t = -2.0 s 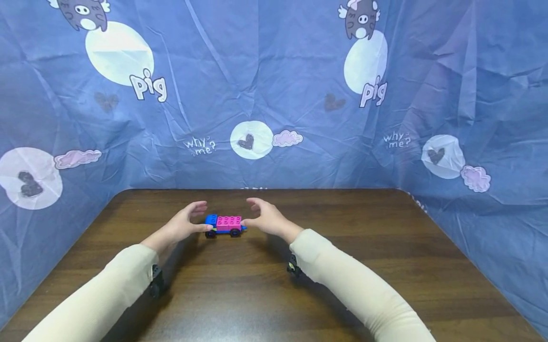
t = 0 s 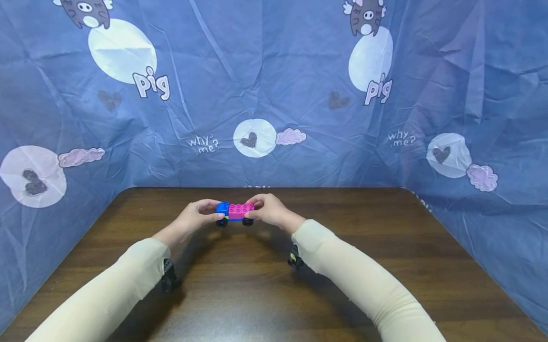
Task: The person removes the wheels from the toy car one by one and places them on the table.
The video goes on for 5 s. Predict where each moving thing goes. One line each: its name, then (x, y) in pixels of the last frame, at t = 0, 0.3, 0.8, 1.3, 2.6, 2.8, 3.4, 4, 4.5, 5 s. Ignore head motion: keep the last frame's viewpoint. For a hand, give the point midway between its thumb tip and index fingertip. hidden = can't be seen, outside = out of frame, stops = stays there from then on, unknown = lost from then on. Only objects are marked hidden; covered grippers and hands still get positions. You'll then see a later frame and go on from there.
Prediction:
pink and blue toy car: (236, 213) (243, 211) (249, 216) (258, 220) (262, 223) (262, 224) (261, 221) (260, 217) (254, 219) (246, 219)
black toy wheel: (247, 221) (255, 218) (265, 217) (274, 217) (275, 216) (275, 216) (274, 214) (276, 208) (273, 203) (273, 200)
black toy wheel: (222, 222) (229, 221) (240, 231) (252, 238) (260, 243) (260, 243) (260, 239) (261, 234) (254, 236) (246, 236)
left hand: (224, 208) (229, 207) (246, 214) (262, 219) (265, 218) (265, 218) (263, 216) (263, 211) (257, 214) (249, 214)
right hand: (245, 209) (249, 205) (255, 205) (261, 205) (273, 222) (271, 221) (270, 217) (273, 205) (274, 200) (275, 198)

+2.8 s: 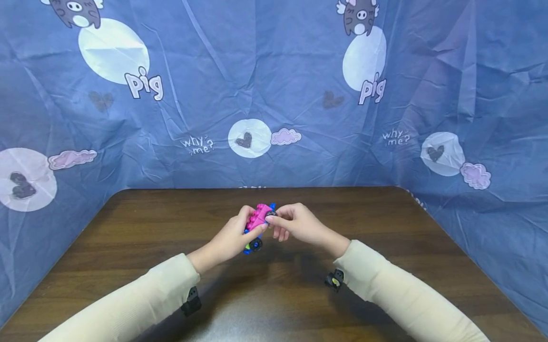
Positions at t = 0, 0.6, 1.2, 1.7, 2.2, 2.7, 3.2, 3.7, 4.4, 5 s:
pink and blue toy car: (258, 224) (257, 221) (255, 218) (249, 220) (242, 220) (243, 221) (244, 224) (245, 225) (249, 229) (250, 226)
black toy wheel: (271, 217) (270, 215) (271, 209) (268, 204) (268, 201) (268, 203) (272, 209) (273, 213) stops
black toy wheel: (256, 244) (255, 239) (256, 235) (250, 237) (241, 237) (243, 239) (244, 242) (244, 244) stops
left hand: (260, 219) (258, 217) (258, 212) (252, 215) (244, 215) (244, 216) (246, 217) (248, 219) stops
right hand: (267, 222) (266, 218) (268, 205) (270, 200) (270, 198) (270, 201) (271, 206) (276, 209) stops

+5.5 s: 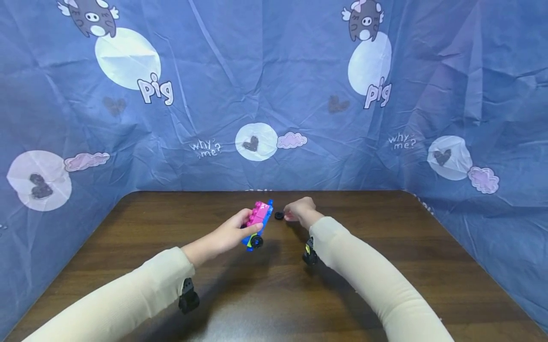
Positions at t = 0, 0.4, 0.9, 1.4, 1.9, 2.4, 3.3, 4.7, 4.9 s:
pink and blue toy car: (257, 222) (260, 218) (258, 211) (260, 211) (263, 211) (262, 210) (260, 212) (263, 220) (265, 221)
black toy wheel: (256, 241) (258, 234) (257, 229) (259, 227) (263, 227) (262, 226) (264, 223) (292, 208) (293, 206)
left hand: (258, 220) (260, 215) (258, 208) (260, 207) (264, 207) (263, 208) (260, 209) (264, 217) (266, 217)
right hand: (284, 209) (279, 204) (278, 204) (269, 221) (260, 233) (259, 232) (260, 227) (291, 204) (292, 202)

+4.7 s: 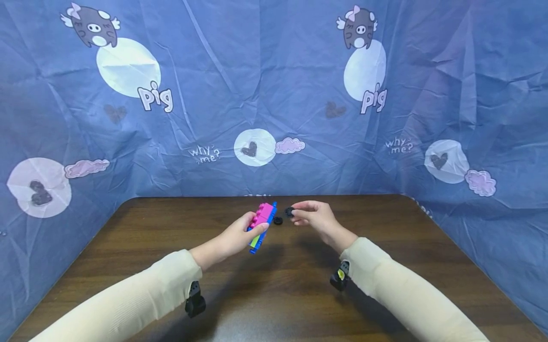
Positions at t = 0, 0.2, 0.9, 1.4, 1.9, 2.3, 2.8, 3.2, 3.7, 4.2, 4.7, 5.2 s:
pink and blue toy car: (262, 224) (264, 225) (263, 227) (262, 227) (262, 227) (266, 225) (270, 225) (273, 220) (272, 222) (271, 224) (273, 217) (273, 213)
left hand: (263, 221) (264, 222) (264, 223) (263, 223) (264, 223) (267, 222) (272, 220) (275, 216) (273, 221) (269, 223) (261, 217) (264, 218)
right hand: (289, 208) (291, 206) (293, 212) (295, 215) (294, 215) (296, 210) (296, 199) (290, 198) (279, 208) (277, 212) (284, 207) (285, 207)

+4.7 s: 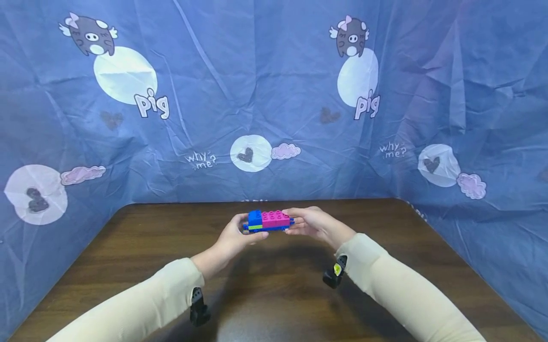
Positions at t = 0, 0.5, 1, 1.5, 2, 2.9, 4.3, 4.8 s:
pink and blue toy car: (269, 221) (270, 218) (264, 221) (261, 225) (256, 228) (254, 235) (256, 238) (258, 232)
black toy wheel: hidden hidden hidden (264, 211) (264, 213) (267, 225) (271, 230) (274, 224)
black toy wheel: hidden hidden hidden (275, 230) (259, 241) (248, 251) (254, 255) (255, 250)
right hand: (280, 212) (282, 211) (274, 222) (270, 225) (265, 227) (266, 229) (266, 234) (271, 222)

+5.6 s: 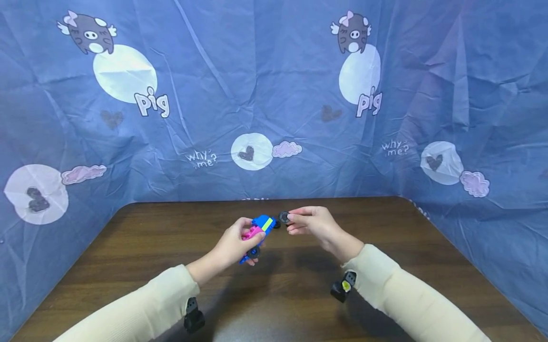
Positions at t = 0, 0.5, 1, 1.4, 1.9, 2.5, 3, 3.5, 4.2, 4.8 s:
black toy wheel: (285, 219) (294, 212) (301, 213) (304, 216) (304, 222) stops
black toy wheel: (253, 252) (254, 252) (251, 251) (252, 254) (253, 255) (253, 255) (256, 251) (259, 246) stops
left hand: (260, 227) (259, 226) (256, 223) (258, 226) (259, 229) (260, 228) (256, 221) (261, 217) stops
right hand: (285, 214) (294, 210) (301, 210) (304, 212) (305, 217) (307, 217) (304, 211) (290, 215) (262, 241) (255, 249)

